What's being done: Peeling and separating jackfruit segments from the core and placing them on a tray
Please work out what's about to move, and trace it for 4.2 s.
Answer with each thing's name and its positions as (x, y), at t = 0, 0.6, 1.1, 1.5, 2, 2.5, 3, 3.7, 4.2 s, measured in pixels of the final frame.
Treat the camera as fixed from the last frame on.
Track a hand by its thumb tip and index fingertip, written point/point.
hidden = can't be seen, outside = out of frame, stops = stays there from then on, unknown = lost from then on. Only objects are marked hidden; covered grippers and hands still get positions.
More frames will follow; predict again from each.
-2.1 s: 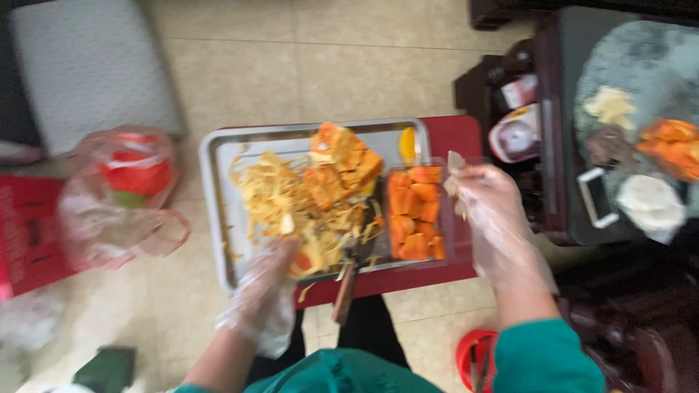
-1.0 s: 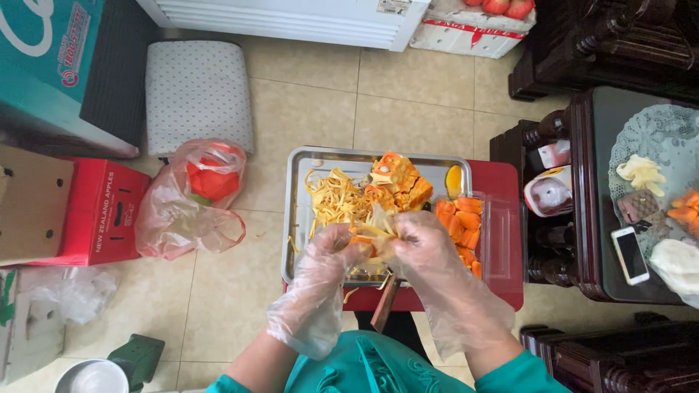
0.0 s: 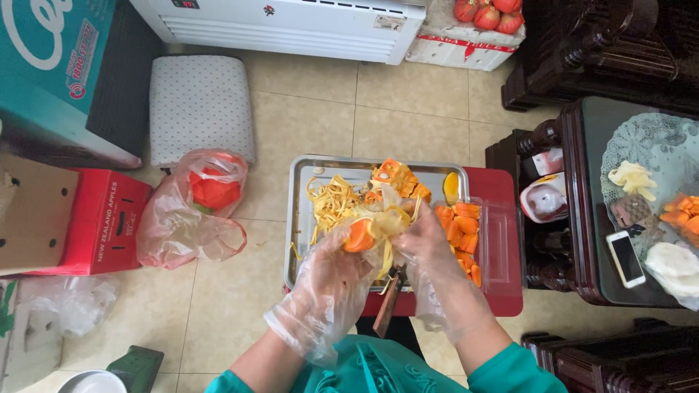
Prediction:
orange jackfruit pod: (359, 235) (362, 240) (376, 230) (373, 240) (378, 240) (380, 242) (380, 241) (370, 237) (341, 241)
left hand: (349, 231)/(362, 221) (356, 232)/(370, 226) (374, 230)/(364, 212) (368, 231)/(375, 232) (388, 258)/(379, 240) (388, 258)/(378, 240) (380, 250)/(377, 238) (363, 221)/(377, 233) (336, 231)/(352, 236)
right hand: (390, 239)/(394, 211) (382, 237)/(385, 218) (404, 235)/(401, 215) (395, 246)/(390, 216) (397, 241)/(395, 220) (399, 245)/(388, 225) (407, 254)/(401, 225) (400, 254)/(391, 233) (411, 220)/(407, 212)

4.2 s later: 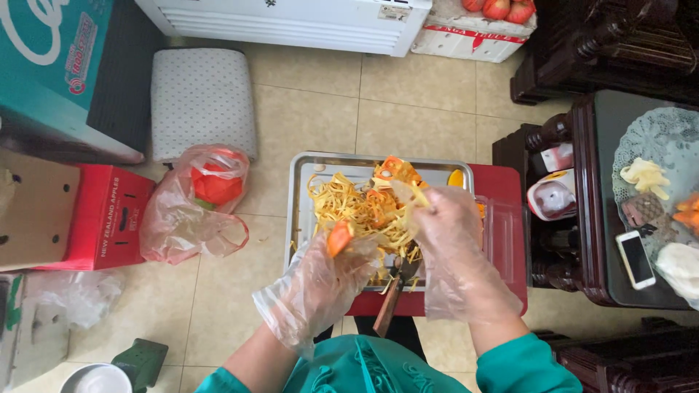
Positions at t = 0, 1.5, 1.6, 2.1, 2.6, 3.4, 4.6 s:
orange jackfruit pod: (340, 237) (342, 217) (349, 215) (378, 247) (470, 247) stops
left hand: (335, 227)/(351, 232) (335, 205)/(341, 210) (350, 202)/(350, 208) (351, 208)/(363, 211) (375, 205)/(375, 213) (352, 214)/(361, 211) (305, 197)/(317, 201)
right hand: (412, 216)/(408, 208) (398, 255)/(406, 229) (382, 237)/(382, 203) (383, 254)/(388, 243) (470, 248)/(483, 248) (480, 243)/(481, 247) (366, 240)/(361, 238)

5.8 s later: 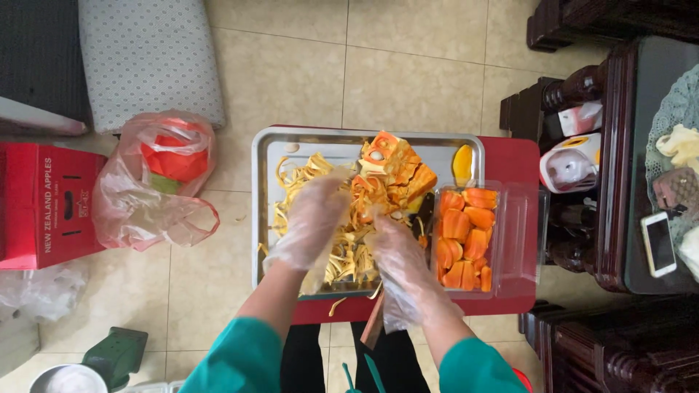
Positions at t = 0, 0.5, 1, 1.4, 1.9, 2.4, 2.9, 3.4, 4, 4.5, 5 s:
orange jackfruit pod: hidden hidden hidden hidden hidden hidden (360, 267) (321, 295) (321, 300) (348, 308) (358, 317)
small jackfruit piece: hidden hidden hidden hidden hidden hidden hidden (318, 323) (311, 329) (341, 340) hidden
large jackfruit chunk: (396, 167) (386, 157) (387, 163) (392, 166) (388, 166) (384, 166) (385, 170) (390, 181) stops
left hand: (348, 200)/(345, 185) (380, 177)/(358, 177) (381, 188)/(362, 184) (391, 209)/(376, 195) (399, 231)/(382, 209) (390, 244)/(375, 236) (353, 282)/(339, 267) (321, 302)/(336, 284) (324, 315)/(329, 271) (364, 316)/(354, 260) (375, 360)/(369, 310)
right hand: (368, 236)/(367, 214) (381, 162)/(367, 144) (381, 167)/(369, 151) (383, 167)/(390, 161) (384, 164)/(388, 154) (389, 160)/(384, 135) (384, 168)/(380, 137) (389, 278)/(369, 227) (374, 260)/(384, 238) (384, 303)/(393, 287) (373, 309)/(393, 282)

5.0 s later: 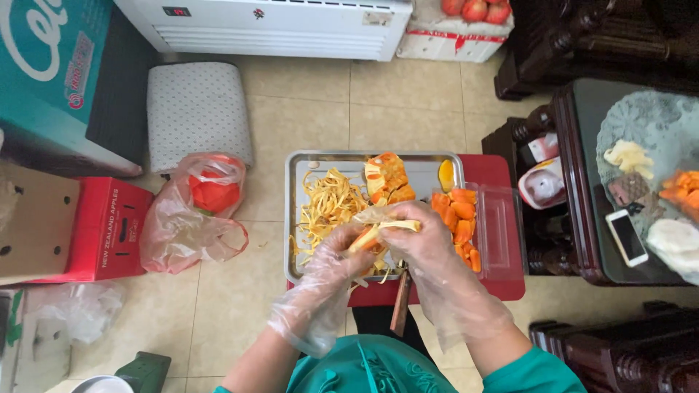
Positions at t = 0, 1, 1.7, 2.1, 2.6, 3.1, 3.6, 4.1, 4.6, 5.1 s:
orange jackfruit pod: (366, 237) (352, 210) (353, 212) (343, 209) (339, 211) (332, 206) (339, 204) (348, 204) (352, 207) (354, 209)
bunch of pale jackfruit fibers: (400, 225) (389, 192) (382, 186) (373, 183) (373, 186) (391, 194) (398, 175) (378, 176) (384, 180) (381, 184)
left hand: (378, 258)/(373, 231) (353, 211)/(355, 191) (352, 222)/(352, 206) (357, 220)/(356, 201) (361, 209)/(354, 199) (331, 194)/(348, 194) (329, 191)/(349, 196) (350, 188)/(364, 189) (361, 191)/(371, 184) (360, 196)/(366, 184)
right hand: (376, 234)/(388, 215) (373, 216)/(378, 183) (374, 220)/(367, 185) (359, 205)/(359, 175) (363, 208)/(365, 177) (376, 215)/(385, 180) (397, 195)/(397, 167) (362, 201)/(368, 177) (376, 208)/(372, 175) (386, 215)/(378, 174)

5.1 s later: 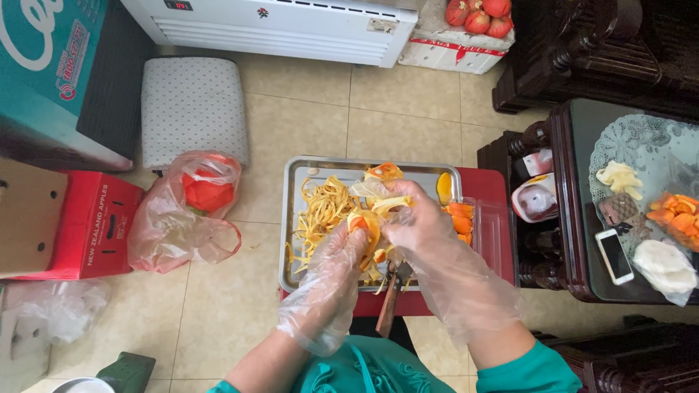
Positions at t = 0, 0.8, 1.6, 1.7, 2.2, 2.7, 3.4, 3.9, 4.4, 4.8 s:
orange jackfruit pod: (364, 229) (366, 233) (368, 248) (369, 249) (378, 254) (369, 242) (380, 271) (370, 284) (367, 295) (374, 282)
small jackfruit piece: (365, 263) (369, 267) (358, 275) (361, 277) (363, 276) (357, 268) (356, 292) (346, 298) (346, 309) (357, 304)
bunch of pale jackfruit fibers: (391, 204) (370, 210) (396, 243) (395, 242) (394, 225) (385, 232) (390, 252) (393, 268) (398, 269) (396, 256)
left hand: (372, 218)/(376, 204) (358, 213)/(371, 218) (370, 225)/(380, 243) (372, 231)/(382, 243) (392, 258)/(393, 249) (367, 227)/(373, 237) (385, 260)/(385, 262) (365, 269)/(382, 263) (370, 272)/(378, 272) (378, 257)/(385, 274)
right hand: (395, 236)/(388, 193) (391, 234)/(383, 190) (402, 243)/(386, 219) (400, 248)/(385, 222) (395, 229)/(386, 205) (394, 243)/(384, 217) (400, 254)/(382, 245) (403, 261)/(382, 253) (400, 285)/(385, 268) (403, 275)/(396, 262)

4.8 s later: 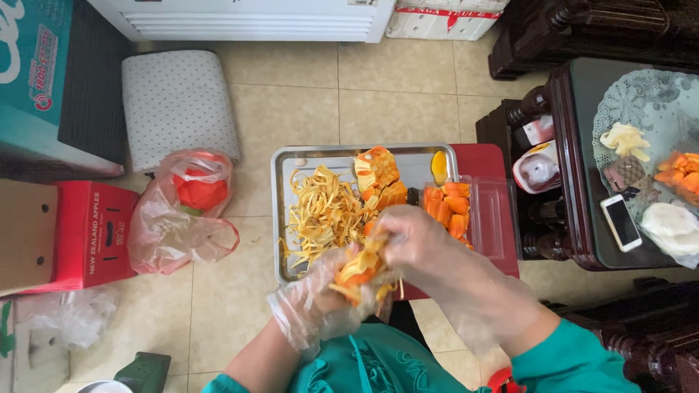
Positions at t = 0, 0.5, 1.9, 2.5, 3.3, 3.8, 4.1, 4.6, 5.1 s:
orange jackfruit pod: (360, 270) (367, 245) (346, 250) (314, 249) (348, 238) (363, 235) (424, 228) (505, 245) (474, 232)
small jackfruit piece: (345, 293) (351, 269) (332, 273) (304, 274) (336, 258) (345, 247) (333, 244) (335, 257) (337, 264)
bunch of pale jackfruit fibers: (379, 242) (388, 227) (401, 227) (364, 216) hidden hidden hidden hidden hidden
left hand: (363, 243)/(373, 260) (369, 239)/(356, 220) (354, 240)/(363, 232) (311, 254)/(322, 231) (344, 234)/(339, 219) (357, 193)/(356, 199) (339, 221)/(339, 202) (337, 220)/(340, 220) (342, 232)/(344, 231)
right hand: (387, 261)/(380, 248) (388, 247)/(387, 228) (407, 226)/(413, 203) (367, 204)/(376, 205) (369, 246)/(369, 224) (373, 250)/(382, 227) (430, 240)/(422, 230) (503, 249)/(513, 246) (479, 244)/(474, 237)

